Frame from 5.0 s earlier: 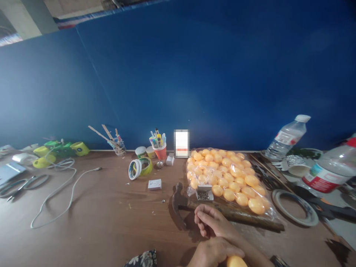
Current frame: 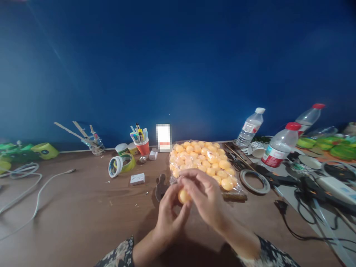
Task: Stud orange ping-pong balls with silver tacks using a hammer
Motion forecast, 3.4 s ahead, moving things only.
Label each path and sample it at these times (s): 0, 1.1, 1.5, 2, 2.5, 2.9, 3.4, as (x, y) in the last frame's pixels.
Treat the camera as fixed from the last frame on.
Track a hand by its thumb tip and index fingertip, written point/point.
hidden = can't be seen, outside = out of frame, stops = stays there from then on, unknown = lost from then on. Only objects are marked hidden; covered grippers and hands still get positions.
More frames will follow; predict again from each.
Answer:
orange ping-pong ball with a tack: (185, 195) (164, 163) (165, 165) (165, 165) (165, 162) stops
left hand: (187, 198)/(183, 183) (165, 164)/(162, 157) (164, 182)/(166, 176) (187, 195)/(191, 184) (168, 160)/(167, 155) (169, 161)/(167, 157) (156, 164)/(157, 156)
right hand: (183, 180)/(179, 179) (185, 196)/(180, 197) (183, 200)/(177, 201) (191, 197)/(187, 198) (189, 199)/(186, 201) stops

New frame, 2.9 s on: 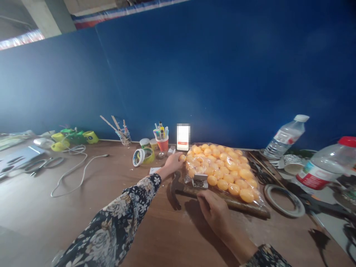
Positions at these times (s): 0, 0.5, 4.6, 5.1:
left hand: (185, 159)/(183, 155) (173, 160)/(174, 153) unknown

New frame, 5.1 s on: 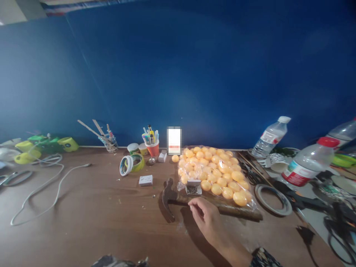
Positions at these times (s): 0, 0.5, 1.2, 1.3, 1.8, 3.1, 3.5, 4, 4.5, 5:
orange ping-pong ball with a tack: (175, 158) (176, 157) (184, 176) (190, 183) (191, 188) (191, 190) (192, 192) stops
right hand: (193, 206)/(189, 208) (193, 206)/(188, 207) (199, 199)/(193, 197) (203, 195)/(197, 194) (206, 191)/(203, 191) (202, 192)/(200, 194) (201, 194)/(199, 196) stops

